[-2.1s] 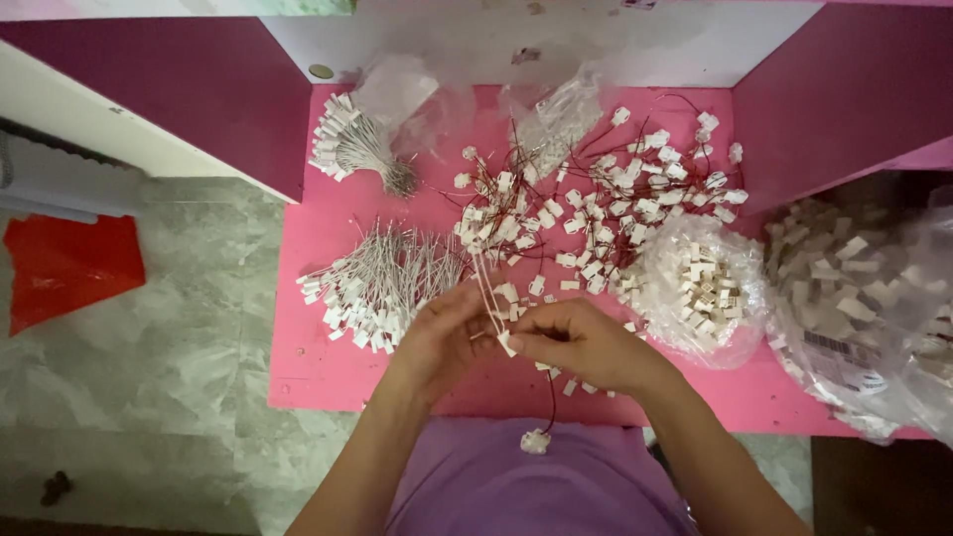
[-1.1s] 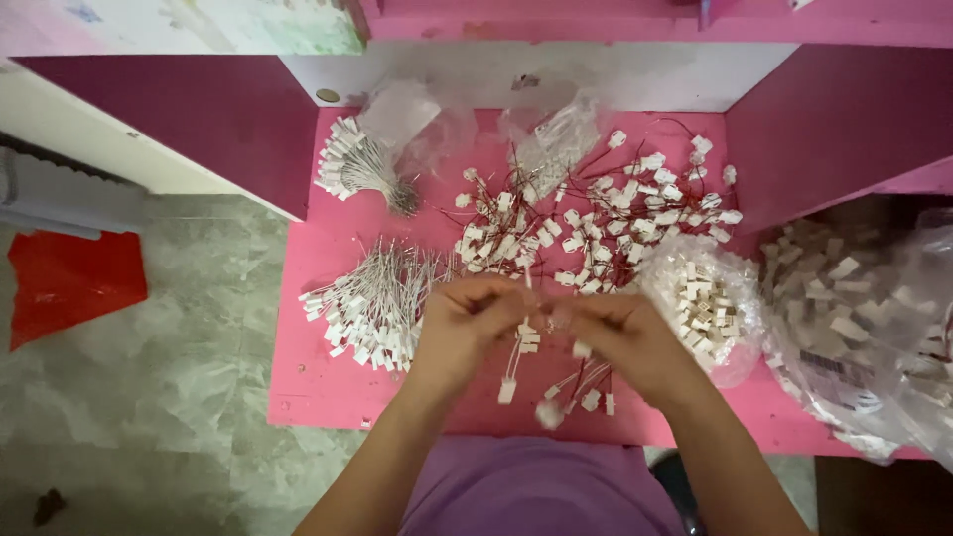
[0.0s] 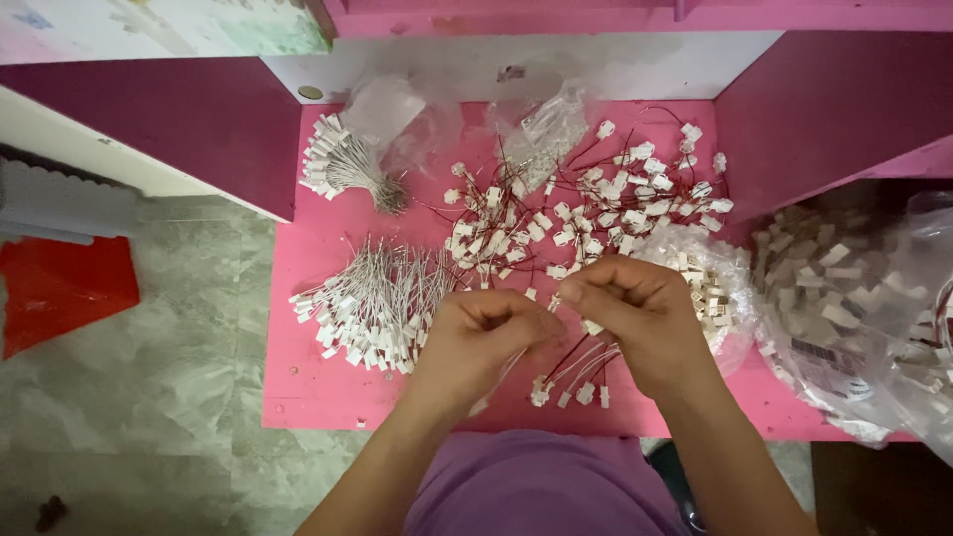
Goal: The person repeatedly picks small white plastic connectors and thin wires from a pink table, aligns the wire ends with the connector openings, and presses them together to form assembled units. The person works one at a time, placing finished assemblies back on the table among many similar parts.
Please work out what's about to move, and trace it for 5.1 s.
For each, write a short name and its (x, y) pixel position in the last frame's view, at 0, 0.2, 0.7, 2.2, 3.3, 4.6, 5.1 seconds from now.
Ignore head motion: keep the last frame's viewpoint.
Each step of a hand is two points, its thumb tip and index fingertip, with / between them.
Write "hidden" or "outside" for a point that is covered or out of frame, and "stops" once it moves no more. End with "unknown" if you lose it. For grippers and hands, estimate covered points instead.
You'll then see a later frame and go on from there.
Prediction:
white wire lead with white plug: (511, 362) (506, 365) (498, 370) hidden (579, 373) (554, 358) (567, 315)
red wire lead with white connectors: (564, 362) (552, 360) (542, 342) hidden (597, 356) (570, 341) (578, 310)
left hand: (542, 327)/(557, 333) (532, 325)/(542, 339) (536, 337)/(538, 356) (556, 325)/(544, 331) (543, 299)/(541, 287) (578, 308)/(585, 282) (590, 322)/(588, 295)
right hand: (574, 293)/(568, 291) (571, 296)/(562, 292) (583, 281)/(567, 292) (561, 298)/(553, 299) (635, 324)/(618, 341) (598, 303)/(584, 309) (612, 287)/(608, 296)

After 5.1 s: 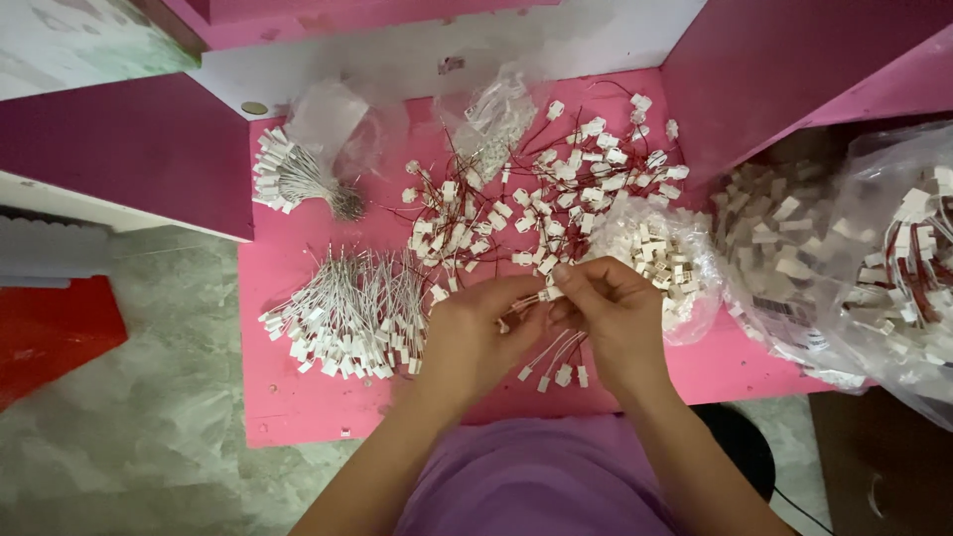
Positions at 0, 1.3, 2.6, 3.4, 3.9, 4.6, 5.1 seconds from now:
white wire lead with white plug: (521, 305) (532, 311) hidden (544, 331) (542, 329) (532, 335) hidden
red wire lead with white connectors: (532, 299) (541, 305) (551, 319) (559, 330) (554, 324) (535, 342) (559, 334)
left hand: (542, 310)/(537, 283) (546, 311)/(542, 285) (544, 336)/(543, 312) (541, 334)/(551, 318) (547, 335)/(546, 311) (545, 350)/(546, 314) (551, 348)/(551, 324)
right hand: (564, 271)/(563, 280) (573, 274)/(568, 283) (562, 300)/(566, 320) (572, 297)/(567, 316) (568, 296)/(569, 317) (578, 302)/(572, 319) (571, 304)/(572, 321)

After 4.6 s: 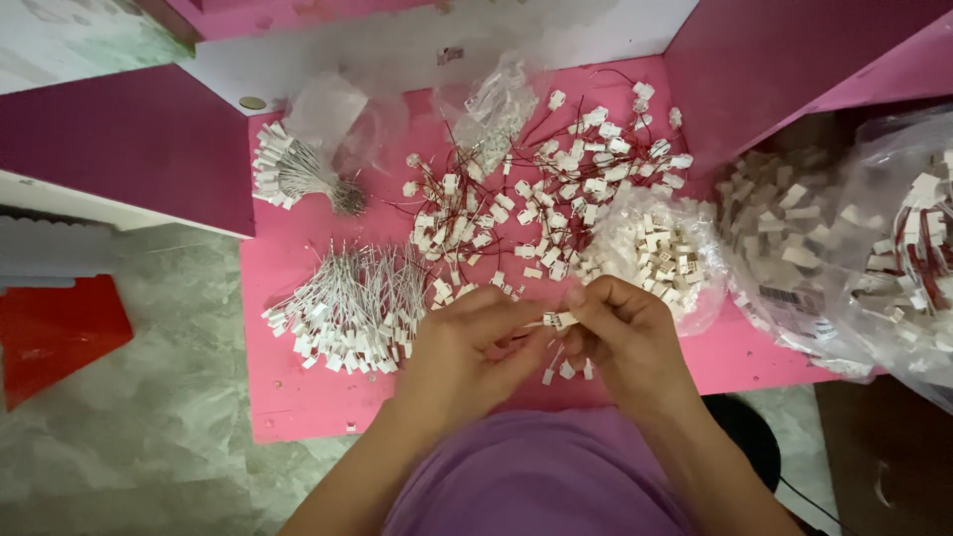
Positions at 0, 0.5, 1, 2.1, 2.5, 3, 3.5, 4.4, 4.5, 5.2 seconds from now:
white wire lead with white plug: (529, 326) hidden hidden (553, 339) stops
red wire lead with white connectors: (533, 333) (555, 324) (563, 323) (571, 338) (566, 344) stops
red wire lead with white plug: hidden hidden hidden hidden hidden (510, 262) (521, 287) (479, 316) (474, 318) (492, 294)
left hand: (546, 343)/(547, 307) (552, 341)/(552, 317) (557, 336)/(558, 312) (493, 331)/(489, 325) (504, 261)/(493, 260) (499, 255)/(506, 248) (521, 264)/(531, 263) (494, 295)/(492, 301) (485, 298)/(481, 306) (491, 310)/(492, 312)
right hand: (580, 295)/(574, 312) (573, 297)/(574, 314) (575, 292)/(576, 316) (597, 314)/(603, 319) (582, 304)/(583, 297) (517, 296)/(513, 308) (562, 272)/(549, 272) (554, 258)/(554, 252) (541, 268)/(540, 261) (521, 265)/(508, 254)

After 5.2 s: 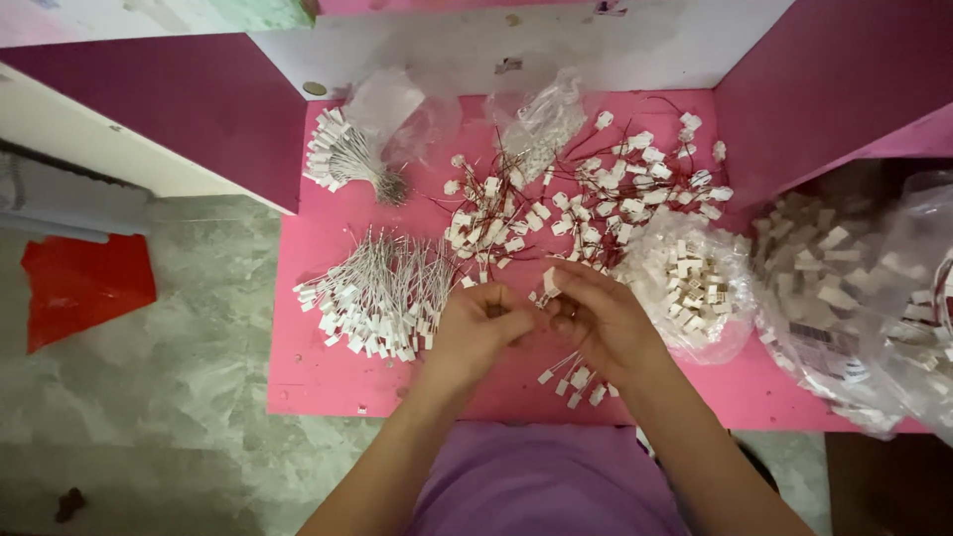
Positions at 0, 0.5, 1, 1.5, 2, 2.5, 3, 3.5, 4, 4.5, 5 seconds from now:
red wire lead with white plug: (532, 304) (538, 310) (540, 311) (554, 315) (610, 311) (575, 330) (581, 312) (585, 296) (577, 305) (564, 296) (557, 312)
small white connector housing: (551, 281) (557, 292) (559, 298) (565, 308) (637, 306) (603, 321) (600, 304) (607, 284) (596, 294) (600, 293) (581, 305)
left hand: (530, 319)/(530, 321) (538, 324)/(532, 329) (540, 325)/(532, 330) (550, 318)/(548, 327) (545, 284)/(539, 288) (587, 283)/(580, 275) (593, 289)/(599, 274) (592, 293)/(601, 272) (584, 306)/(592, 282) (480, 275)/(478, 272) (441, 338)/(428, 340)
right hand: (563, 279)/(549, 267) (576, 278)/(565, 269) (561, 297)/(557, 288) (580, 297)/(575, 287) (653, 302)/(642, 298) (615, 305)/(605, 315) (610, 292)/(597, 292) (626, 280)/(623, 282) (616, 292)/(614, 296) (611, 291)/(605, 290) (592, 293)/(583, 296)

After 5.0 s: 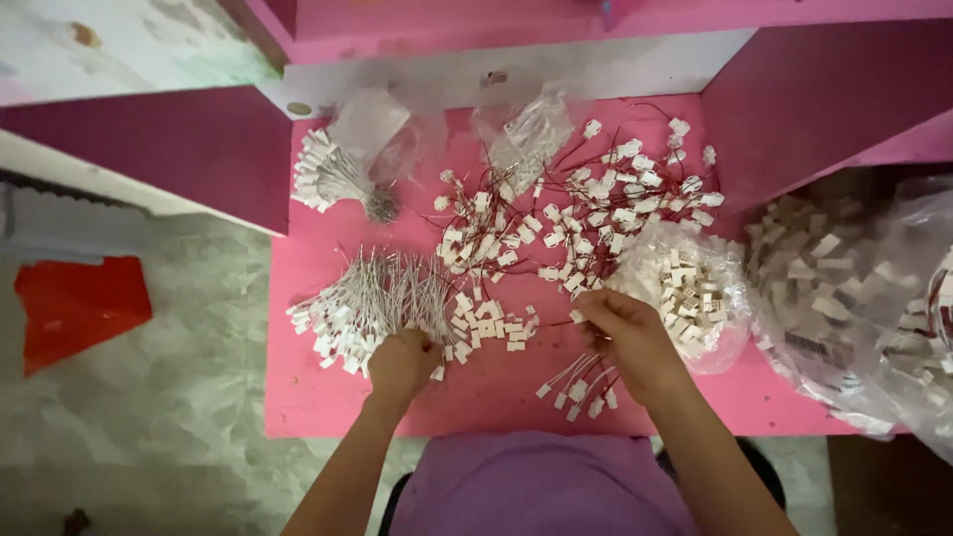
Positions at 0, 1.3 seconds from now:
red wire lead with white plug: (552, 323) (510, 398)
small white connector housing: (576, 316) (521, 372)
left hand: (439, 347)/(425, 350) (442, 319)/(453, 316)
right hand: (587, 303)/(578, 306) (503, 343)/(490, 361)

